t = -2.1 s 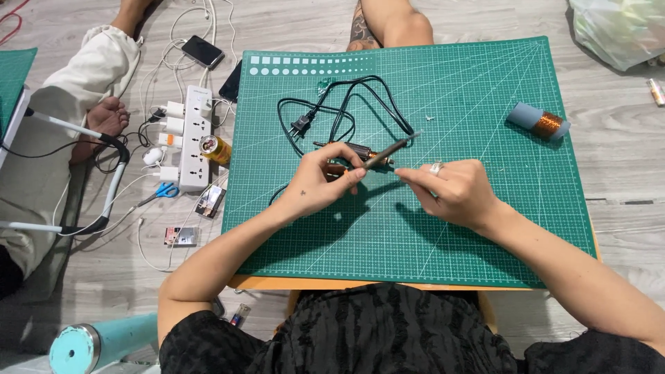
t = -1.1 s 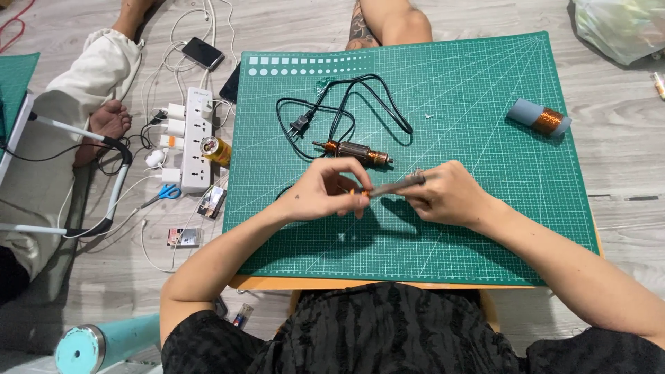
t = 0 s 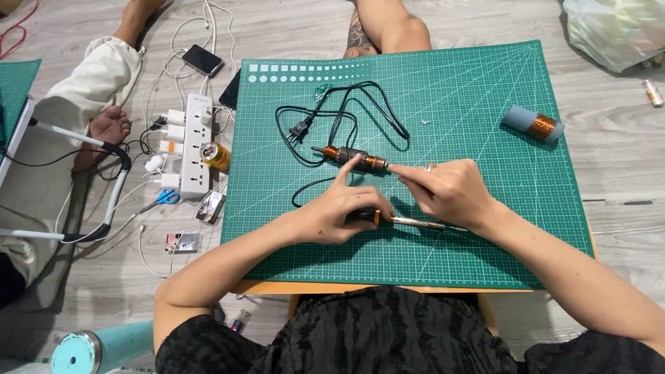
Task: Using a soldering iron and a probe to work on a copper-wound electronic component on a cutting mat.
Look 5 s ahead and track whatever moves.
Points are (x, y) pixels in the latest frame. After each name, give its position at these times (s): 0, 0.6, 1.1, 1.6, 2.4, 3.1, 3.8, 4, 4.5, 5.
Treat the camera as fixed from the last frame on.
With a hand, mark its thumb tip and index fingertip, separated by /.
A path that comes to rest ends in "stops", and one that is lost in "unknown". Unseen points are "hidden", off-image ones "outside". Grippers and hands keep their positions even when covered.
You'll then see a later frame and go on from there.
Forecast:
soldering iron with black and orange handle: (384, 218) (386, 218) (384, 223) (384, 220) (371, 169) (384, 226) (380, 222) (375, 208) (357, 157) (373, 206)
left hand: (374, 224)/(386, 218) (376, 226)/(395, 195) (375, 229)/(394, 213) (377, 224)/(388, 215) (359, 181)/(371, 177) (376, 229)/(390, 174) (375, 228)/(385, 219) (370, 215)/(380, 210) (346, 168)/(361, 167) (369, 211)/(380, 183)
right hand: (408, 171)/(396, 168) (405, 176)/(396, 178) (408, 181)/(396, 180) (411, 185)/(397, 182) (425, 171)/(404, 172) (400, 184)/(399, 188) (401, 185)/(399, 185) (407, 176)/(395, 169) (411, 174)/(391, 177) (402, 185)/(383, 183)

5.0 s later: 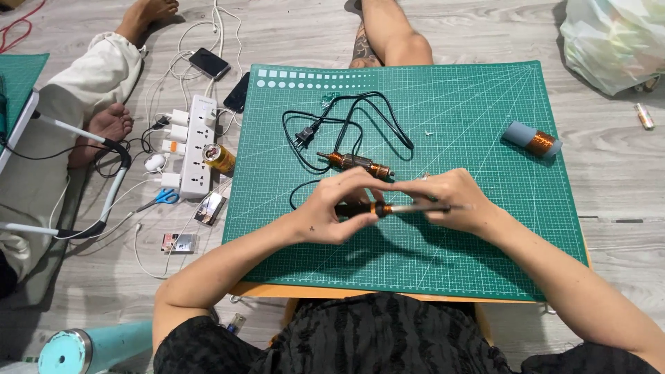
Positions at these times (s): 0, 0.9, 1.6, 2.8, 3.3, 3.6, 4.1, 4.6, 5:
soldering iron with black and orange handle: (382, 209) (378, 206) (360, 172) (372, 215) (377, 223) (383, 242) (379, 244) (361, 243) (344, 206)
left hand: (378, 214)/(391, 187) (375, 215)/(385, 209) (346, 183)/(358, 183) (365, 217)/(384, 185) (370, 226)/(390, 199) (374, 247)/(399, 213) (367, 244)/(389, 200) (351, 246)/(358, 237) (338, 212)/(346, 203)
right hand: (409, 191)/(391, 188) (403, 197)/(400, 197) (420, 173)/(403, 173) (407, 195)/(389, 192) (416, 192)/(396, 189) (443, 207)/(420, 197) (429, 196)/(416, 185) (403, 194)/(397, 190) (424, 178)/(424, 176)

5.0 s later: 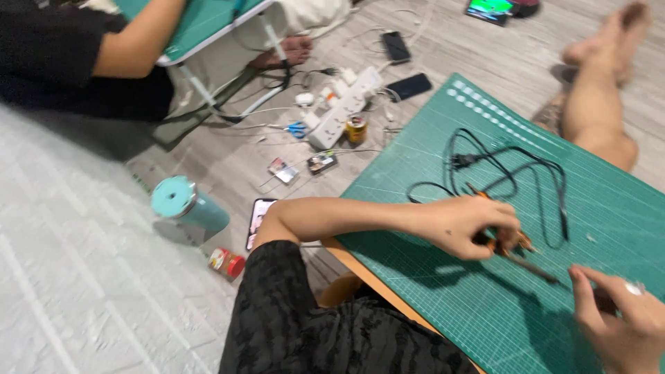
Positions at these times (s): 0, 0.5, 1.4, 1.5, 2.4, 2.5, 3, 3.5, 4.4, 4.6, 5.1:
soldering iron with black and orange handle: (497, 248) (516, 197) (520, 150) (521, 148) (501, 299) (496, 311) (517, 230) (539, 206) (515, 232) (530, 210) (515, 301)
left hand: (485, 249)/(502, 246) (505, 205)/(516, 198) (511, 158)/(523, 147) (510, 158)/(523, 141) (493, 283)/(549, 249) (487, 299)/(540, 264) (510, 237)/(521, 233) (529, 202)/(542, 201) (510, 239)/(524, 233) (522, 211)/(538, 212) (506, 296)/(541, 276)
right hand: (580, 275)/(581, 274) (597, 279)/(593, 268) (587, 293)/(567, 261) (593, 288)/(574, 255) (610, 279)/(580, 258) (605, 270)/(589, 251) (654, 271)/(639, 256) (574, 276)/(555, 266) (610, 268)/(603, 269) (581, 276)/(559, 273) (564, 275)/(546, 273)

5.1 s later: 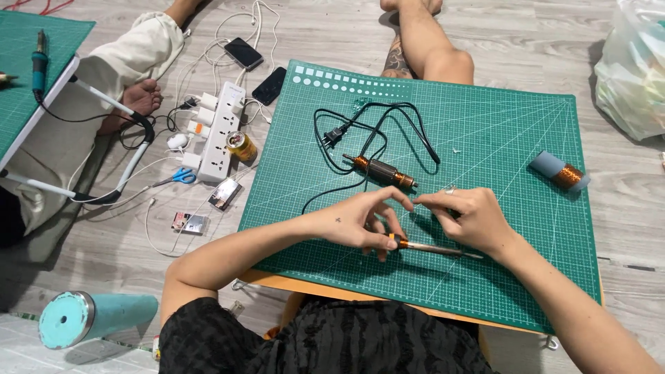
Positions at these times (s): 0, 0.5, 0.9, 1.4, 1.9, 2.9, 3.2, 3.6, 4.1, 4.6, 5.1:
soldering iron with black and orange handle: (400, 242) (391, 203) (382, 169) (397, 226) (392, 248) (377, 156) (389, 183) (397, 239) (393, 241) (386, 206) (373, 175)
left hand: (391, 243)/(411, 210) (388, 206)/(393, 202) (378, 172)/(389, 169) (391, 228)/(413, 199) (384, 251)/(403, 232) (372, 158)/(383, 162) (382, 183)/(393, 176) (388, 237)/(402, 221) (383, 240)/(401, 208) (384, 207)/(389, 206) (362, 186)/(369, 185)
right hand: (432, 198)/(419, 203) (434, 194)/(428, 195) (442, 194)/(418, 193) (419, 216)/(414, 203) (429, 197)/(433, 199) (432, 199)/(422, 199) (432, 202)/(421, 202) (428, 194)/(424, 192) (425, 191)/(423, 189) (438, 189)/(429, 191) (426, 201)/(421, 200)

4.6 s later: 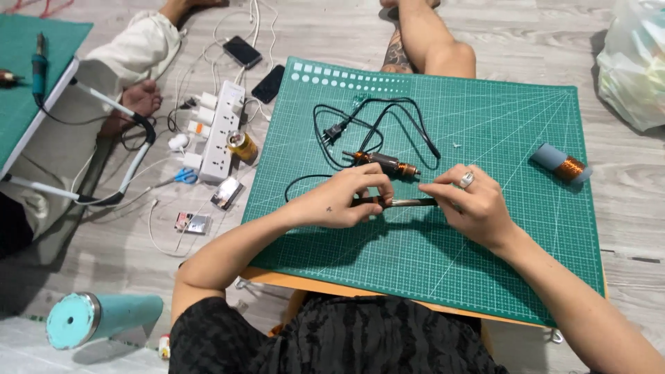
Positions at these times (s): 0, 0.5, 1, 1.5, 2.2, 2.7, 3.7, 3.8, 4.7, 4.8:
soldering iron with black and orange handle: (382, 203) (369, 172) (378, 172) (387, 206) (388, 251) (386, 248) (368, 182) (364, 164) (376, 171) (377, 171)
copper-wound motor armature: (382, 164) (378, 172) (379, 170) (379, 170) (379, 170) (379, 170) (379, 170) (382, 173) stops
left hand: (380, 204)/(386, 203) (358, 183)/(365, 183) (371, 174)/(382, 179) (387, 210)/(392, 210) (381, 258)/(407, 201) (382, 256)/(404, 203) (361, 190)/(368, 187) (362, 173)/(369, 170) (377, 175)/(382, 175) (378, 174)/(383, 175)
right hand: (434, 185)/(425, 188) (423, 197)/(418, 196) (424, 193)/(415, 198) (425, 194)/(416, 192) (410, 210)/(427, 206) (408, 206)/(421, 201) (435, 188)/(437, 195) (429, 194)/(425, 198) (421, 208)/(415, 214) (419, 209)/(415, 214)

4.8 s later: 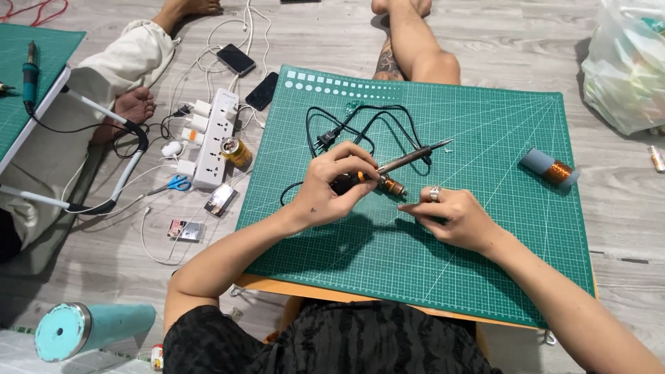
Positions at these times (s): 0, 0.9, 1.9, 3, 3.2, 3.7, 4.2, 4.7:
soldering iron with black and orange handle: (372, 173) (380, 254) (372, 173) (382, 243) (375, 211) (365, 169) (383, 199) (380, 244)
copper-wound motor armature: (378, 181) (378, 181) (372, 192) (375, 177) (377, 181) (369, 196) stops
left hand: (373, 177)/(378, 177) (372, 258)/(401, 209) (372, 181)/(378, 179) (377, 251)/(389, 240) (376, 217)/(379, 209) (365, 175)/(369, 173) (378, 204)/(387, 186) (374, 251)/(387, 236)
right hand: (415, 211)/(410, 216) (412, 207)/(424, 208) (429, 190)/(427, 191) (415, 206)/(429, 208) (418, 203)/(433, 209) (430, 190)/(428, 192) (418, 201)/(408, 203) (412, 205)/(423, 209)

